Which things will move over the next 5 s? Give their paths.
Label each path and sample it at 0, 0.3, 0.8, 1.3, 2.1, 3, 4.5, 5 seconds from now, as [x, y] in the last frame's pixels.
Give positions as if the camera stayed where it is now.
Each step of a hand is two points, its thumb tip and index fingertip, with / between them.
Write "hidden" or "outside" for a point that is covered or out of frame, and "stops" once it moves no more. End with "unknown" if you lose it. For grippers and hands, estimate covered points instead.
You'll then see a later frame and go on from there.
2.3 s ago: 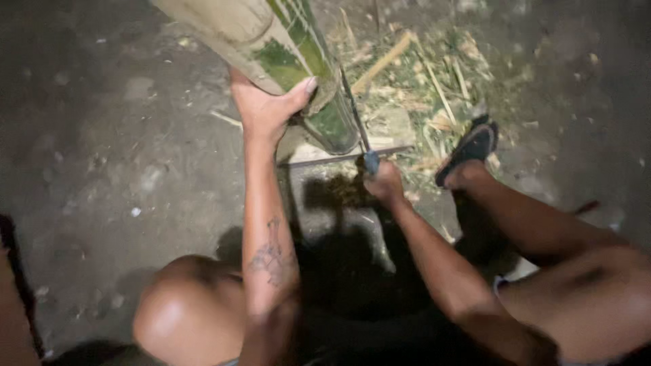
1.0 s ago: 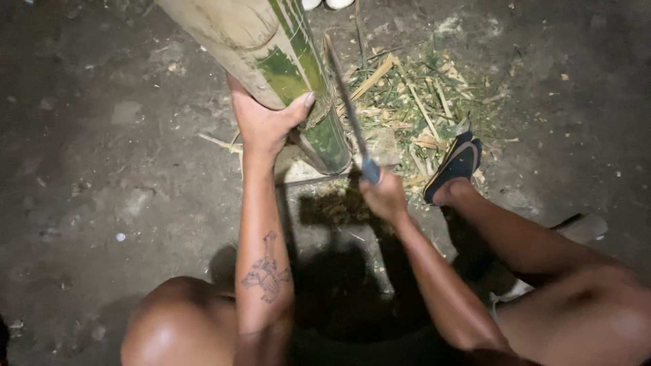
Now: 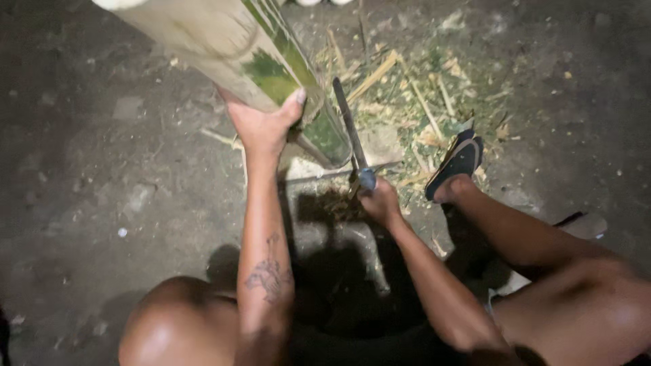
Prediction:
thick green bamboo tube: [280, 86] [284, 85] [287, 81] [291, 77] [265, 95] [283, 87] [248, 89] [235, 90]
machete with blue handle: [353, 137] [427, 83] [414, 71] [390, 80] [351, 137] [408, 86] [366, 157] [360, 157]
left hand: [298, 92]/[228, 57] [304, 92]/[236, 55] [315, 91]/[243, 53] [318, 90]/[241, 52] [283, 106]/[244, 70] [301, 103]/[265, 62] [262, 73]/[211, 71] [248, 91]/[205, 78]
right hand: [356, 190]/[359, 185] [379, 169]/[387, 164] [384, 162]/[384, 163] [380, 165]/[386, 166] [359, 191]/[361, 182] [377, 175]/[385, 171] [377, 209]/[387, 199] [363, 193]/[368, 178]

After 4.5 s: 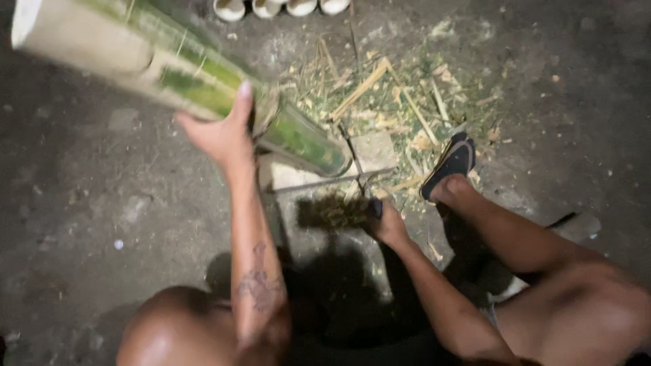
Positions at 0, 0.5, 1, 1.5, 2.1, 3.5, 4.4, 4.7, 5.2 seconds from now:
thick green bamboo tube: [234, 107] [221, 108] [226, 116] [220, 112] [234, 102] [222, 111] [229, 105] [232, 100] [232, 106]
machete with blue handle: [356, 166] [348, 168] [319, 156] [330, 169] [355, 150] [344, 138] [349, 156] [337, 178] [349, 155]
left hand: [246, 92]/[197, 90] [234, 109]/[191, 97] [231, 133]/[192, 117] [228, 125]/[203, 110] [237, 106]/[196, 100] [214, 137]/[178, 107] [228, 114]/[216, 106] [233, 103]/[209, 94] [234, 112]/[203, 104]
right hand: [368, 217]/[378, 207] [352, 203]/[357, 188] [347, 199]/[349, 178] [337, 204]/[342, 186] [356, 197]/[357, 189] [350, 192]/[350, 182] [349, 201]/[355, 184] [342, 205]/[345, 184] [348, 204]/[353, 198]

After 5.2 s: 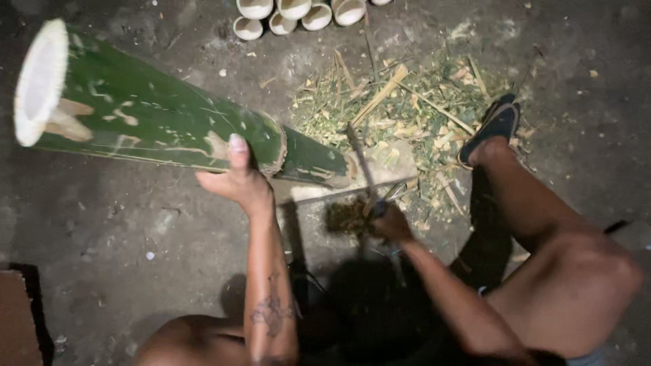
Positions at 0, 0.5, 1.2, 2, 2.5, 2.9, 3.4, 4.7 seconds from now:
thick green bamboo tube: [236, 135] [232, 138] [229, 146] [225, 147] [224, 142] [228, 141] [244, 132] [216, 145]
machete with blue handle: [363, 168] [339, 173] [357, 167] [358, 200] [359, 173] [362, 173] [360, 167] [365, 169]
left hand: [237, 142]/[210, 133] [239, 147]/[197, 133] [222, 160]/[198, 143] [222, 149]/[191, 142] [221, 137]/[168, 149] [225, 134]/[182, 144] [236, 155]/[198, 124] [211, 148]/[173, 153]
right hand: [362, 218]/[368, 211] [359, 225]/[359, 205] [359, 222]/[363, 205] [352, 225]/[363, 206] [352, 224]/[362, 208] [362, 219]/[370, 204] [368, 211]/[376, 198] [362, 220]/[363, 196]

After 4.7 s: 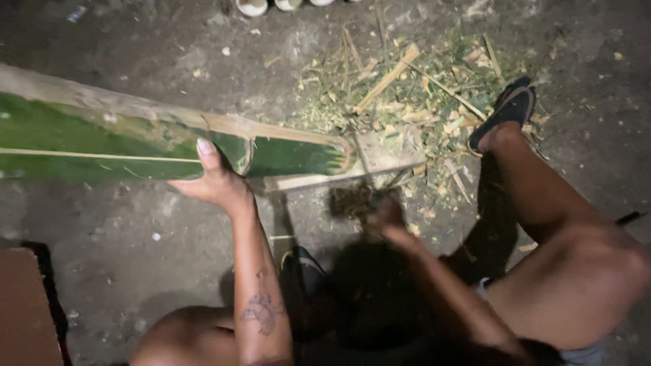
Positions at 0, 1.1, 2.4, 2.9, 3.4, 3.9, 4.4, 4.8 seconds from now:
thick green bamboo tube: [209, 145] [221, 147] [209, 134] [222, 145] [212, 150] [213, 148] [208, 157] [210, 152]
machete with blue handle: [363, 168] [324, 181] [351, 171] [329, 184] [297, 169] [340, 192] [316, 176] [294, 161]
left hand: [204, 148]/[165, 154] [221, 160]/[186, 143] [225, 128]/[146, 145] [226, 145]/[169, 138] [219, 159]/[173, 174] [217, 154]/[169, 149] [208, 151]/[157, 170] [208, 148]/[146, 161]
right hand: [360, 219]/[360, 195] [356, 219]/[364, 191] [360, 219]/[373, 203] [338, 227]/[345, 207] [337, 226]/[340, 208] [345, 227]/[355, 200] [346, 221]/[350, 200] [348, 220]/[350, 193]

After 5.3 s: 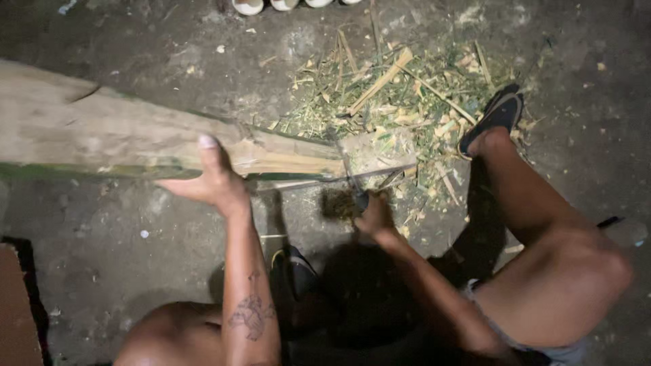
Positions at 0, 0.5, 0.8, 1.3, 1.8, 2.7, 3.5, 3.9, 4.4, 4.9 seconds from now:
thick green bamboo tube: [205, 147] [213, 152] [210, 149] [208, 146] [220, 149] [205, 155] [200, 159] [195, 157] [201, 156] [208, 150]
machete with blue handle: [347, 168] [351, 179] [351, 194] [342, 173] [347, 176] [344, 173] [323, 206] [288, 166] [343, 172] [351, 176]
left hand: [209, 140]/[139, 160] [219, 139]/[152, 162] [214, 133]/[148, 171] [221, 130]/[154, 173] [225, 154]/[185, 142] [201, 177]/[173, 180] [183, 165]/[167, 158] [175, 166]/[160, 161] [191, 157]/[166, 162] [195, 165]/[198, 164]
right hand: [347, 226]/[349, 208] [351, 225]/[354, 214] [347, 222]/[352, 199] [348, 219]/[359, 199] [345, 225]/[354, 212] [343, 230]/[354, 211] [335, 235]/[339, 216] [339, 231]/[344, 202] [341, 224]/[350, 203] [344, 227]/[357, 204]

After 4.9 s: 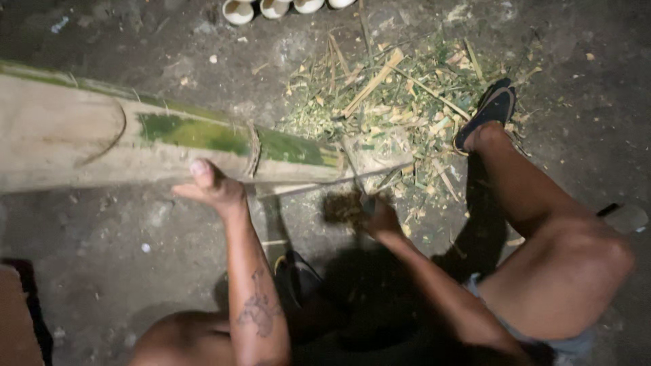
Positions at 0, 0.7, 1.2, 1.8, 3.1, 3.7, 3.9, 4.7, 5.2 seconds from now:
thick green bamboo tube: [209, 148] [225, 156] [217, 158] [214, 82] [304, 126] [276, 169] [300, 172] [280, 173] [281, 162]
machete with blue handle: [353, 171] [305, 169] [352, 188] [360, 157] [361, 163] [361, 162] [360, 153] [312, 175] [338, 157]
left hand: [197, 164]/[199, 164] [211, 192]/[166, 171] [199, 186]/[176, 163] [285, 137]/[241, 130] [263, 193]/[286, 185] [254, 153]/[175, 112] [289, 178]/[241, 115] [258, 189]/[195, 143] [255, 173]/[194, 126]
right hand: [347, 223]/[360, 199] [345, 228]/[347, 205] [353, 221]/[359, 203] [360, 222]/[368, 204] [360, 218]/[364, 214] [363, 215]/[372, 202] [365, 217]/[378, 198] [321, 220]/[327, 203] [345, 199]/[349, 181]

